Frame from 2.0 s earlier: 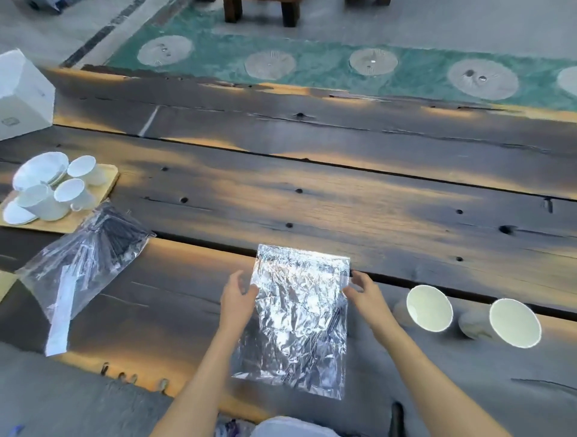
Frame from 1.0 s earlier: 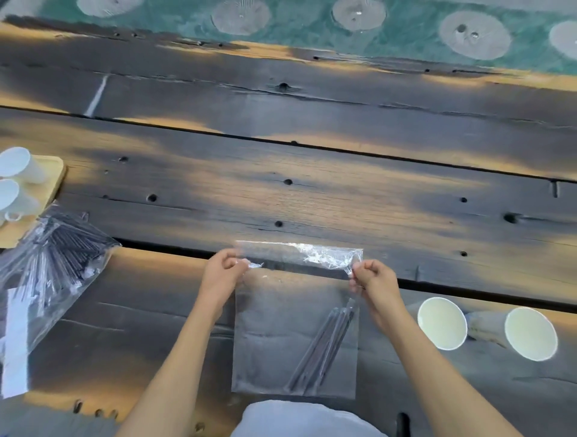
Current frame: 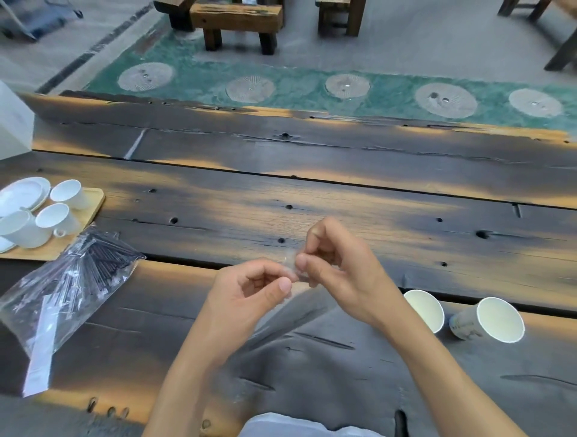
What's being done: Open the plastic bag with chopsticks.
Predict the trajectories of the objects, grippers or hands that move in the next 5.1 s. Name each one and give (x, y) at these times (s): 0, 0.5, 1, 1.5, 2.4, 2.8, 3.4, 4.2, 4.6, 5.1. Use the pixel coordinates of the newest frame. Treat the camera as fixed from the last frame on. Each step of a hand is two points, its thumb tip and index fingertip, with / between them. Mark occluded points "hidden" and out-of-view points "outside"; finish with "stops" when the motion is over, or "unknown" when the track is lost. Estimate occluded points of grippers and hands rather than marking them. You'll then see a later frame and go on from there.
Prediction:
clear plastic bag: (284, 320) (296, 317) (303, 314) (314, 304) (309, 299) (319, 287) (311, 303) (296, 317) (314, 248) (383, 170)
bunch of bare black chopsticks: (284, 324) (293, 344) (302, 345) (330, 312) (378, 339) (379, 333) (386, 341) (384, 341) (364, 323) (346, 257)
bunch of plastic-wrapped chopsticks: (281, 323) (291, 342) (299, 343) (327, 312) (373, 339) (373, 333) (382, 341) (381, 341) (358, 323) (343, 253)
left hand: (290, 282)/(292, 281) (295, 281)/(306, 275) (285, 290)/(290, 298) (311, 275)/(306, 281) (214, 233)/(221, 237) (270, 243)/(268, 234) (265, 235)/(275, 235) (304, 222)/(304, 221) (207, 195)/(206, 177) (354, 284)/(350, 310)
right hand: (298, 257)/(309, 254) (301, 268)/(302, 273) (330, 236)/(330, 251) (346, 231)/(340, 226) (379, 262)/(376, 281) (380, 263)/(378, 281) (374, 264)/(374, 287) (367, 269)/(371, 293) (395, 239)/(383, 252) (438, 202)/(423, 204)

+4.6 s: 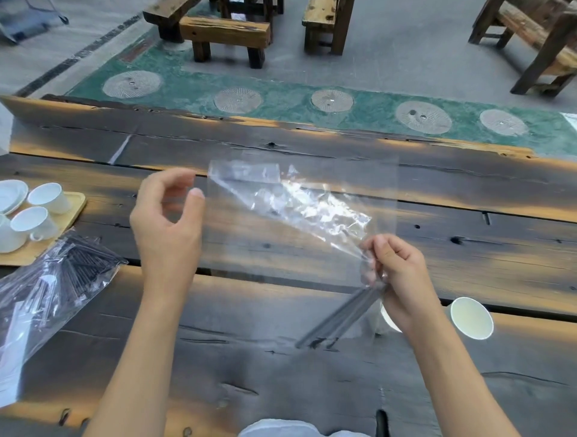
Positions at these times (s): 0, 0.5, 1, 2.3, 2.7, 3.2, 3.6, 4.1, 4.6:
clear plastic bag: (298, 248) (362, 174) (347, 190) (269, 248) (288, 248) (313, 257) (316, 263) (310, 281) (310, 284)
bunch of bare black chopsticks: (344, 317) (327, 255) (283, 231) (219, 236) (243, 248) (268, 256) (281, 258) (281, 266) (286, 261)
bunch of plastic-wrapped chopsticks: (339, 317) (325, 252) (281, 227) (218, 232) (239, 247) (262, 256) (276, 257) (278, 265) (284, 260)
left hand: (195, 193)/(195, 175) (335, 281)/(331, 307) (290, 231)/(304, 221) (239, 254)/(239, 231) (255, 263)/(261, 239) (277, 267)/(279, 255) (291, 270)/(294, 253) (275, 272)/(281, 268) (290, 276)/(280, 269)
right hand: (372, 238)/(362, 249) (410, 204)/(397, 205) (366, 239)/(366, 231) (351, 273)/(339, 273) (346, 283)/(333, 264) (322, 281)/(319, 234) (306, 264)/(305, 231) (295, 269)/(299, 244) (284, 272)/(275, 272)

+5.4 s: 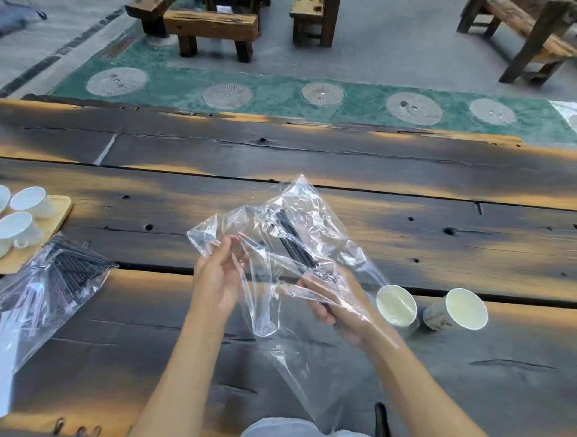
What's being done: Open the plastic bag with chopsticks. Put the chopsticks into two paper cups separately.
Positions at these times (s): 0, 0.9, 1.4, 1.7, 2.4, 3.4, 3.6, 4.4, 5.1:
clear plastic bag: (288, 275) (198, 243) (213, 283) stops
bunch of bare black chopsticks: (307, 257) (297, 273) (297, 289) (319, 324) (329, 329) (333, 326) (332, 326) (329, 325) (295, 329)
bunch of plastic-wrapped chopsticks: (305, 257) (296, 274) (294, 291) (315, 328) (319, 336) stops
left hand: (232, 239)/(234, 236) (162, 286)/(166, 280) (190, 327)/(193, 324) (195, 327)/(209, 333) (297, 328)/(303, 331) (306, 309)/(310, 318) (308, 312)/(312, 319) (308, 312)/(316, 311) (299, 307)/(306, 306)
right hand: (300, 276)/(298, 292) (294, 275)/(291, 278) (293, 291)/(288, 298) (315, 328)/(313, 330) (354, 353)/(351, 349) (344, 325)/(346, 329) (342, 320)/(343, 327) (331, 322)/(338, 325) (327, 321)/(328, 328)

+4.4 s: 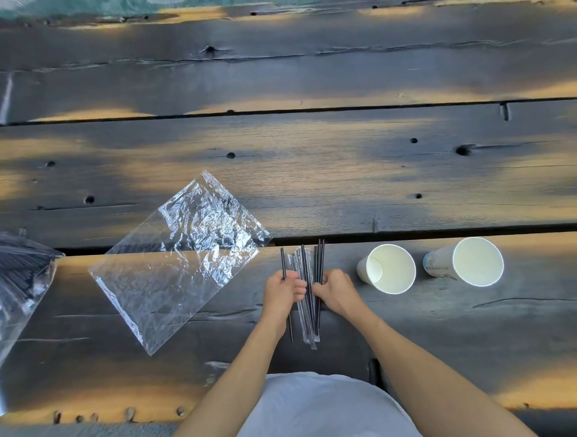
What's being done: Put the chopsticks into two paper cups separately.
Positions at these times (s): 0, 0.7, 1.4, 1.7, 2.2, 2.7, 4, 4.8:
bunch of bare black chopsticks: (316, 288) (277, 299) (274, 302) (278, 301) (280, 275) (313, 283) (402, 267) (400, 264)
left hand: (289, 279)/(299, 277) (278, 277)/(287, 274) (277, 284)/(282, 278) (284, 283)/(288, 277) (278, 258)/(280, 250) (324, 282)/(332, 287) (292, 311)/(299, 307) (311, 306)/(311, 308)
right hand: (318, 287)/(325, 291) (313, 285)/(315, 291) (309, 291)/(314, 296) (297, 293)/(305, 298) (329, 279)/(309, 292) (332, 274)/(317, 288) (405, 262)/(409, 260) (381, 336)/(380, 340)

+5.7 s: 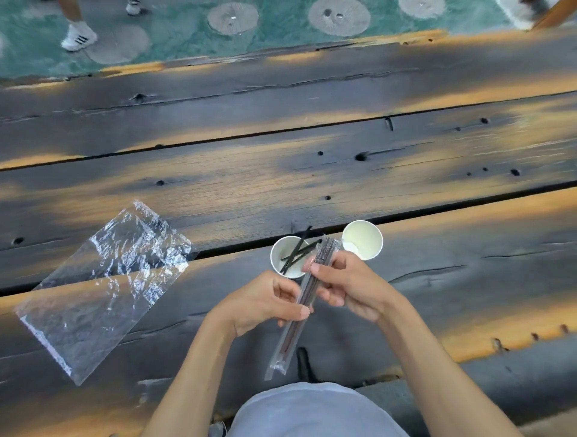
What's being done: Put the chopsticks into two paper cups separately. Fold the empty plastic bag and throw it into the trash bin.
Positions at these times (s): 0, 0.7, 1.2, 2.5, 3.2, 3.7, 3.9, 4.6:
clear plastic bag: (106, 287) (106, 287) (106, 287) (164, 281) (201, 280) (206, 280) (204, 277) (198, 280)
bunch of plastic-wrapped chopsticks: (304, 305) (376, 236) (377, 240) stops
left hand: (310, 312)/(303, 314) (267, 273)/(280, 272) (229, 296)/(240, 292) (172, 354)/(165, 328) (176, 330)/(173, 304) (150, 274)/(148, 269) (138, 261)/(145, 264) (137, 289)/(137, 284)
right hand: (306, 268)/(306, 270) (382, 232)/(382, 231) (403, 222)/(408, 207) (208, 312)/(208, 297) (227, 264)/(222, 261) (238, 251)/(236, 250) (239, 236)/(234, 244) (231, 245)/(227, 246)

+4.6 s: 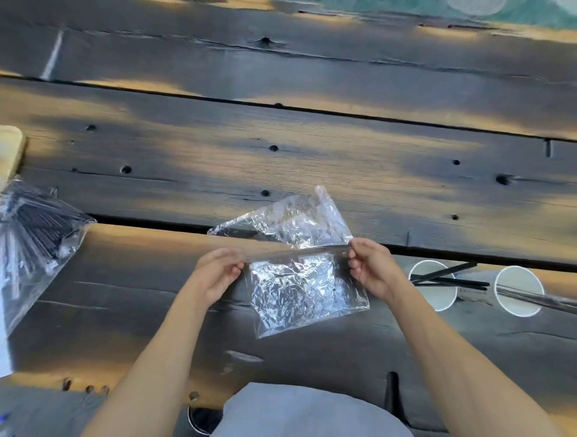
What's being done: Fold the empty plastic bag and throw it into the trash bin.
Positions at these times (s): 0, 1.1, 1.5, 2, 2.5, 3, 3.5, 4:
clear plastic bag: (296, 266) (294, 252) (296, 234) (292, 230) (296, 226) (300, 227) (305, 233) (290, 241)
left hand: (243, 260)/(243, 254) (246, 247)/(238, 228) (250, 242)/(249, 240) (248, 242)/(237, 229) (283, 254)/(277, 222) (285, 222)/(268, 204) (282, 208)/(286, 204) (256, 241)/(253, 236)
right hand: (350, 245)/(346, 245) (346, 230)/(356, 218) (347, 230)/(351, 230) (347, 232)/(346, 233) (304, 235)/(295, 209) (332, 201)/(334, 183) (339, 258)/(332, 253) (324, 238)/(322, 247)

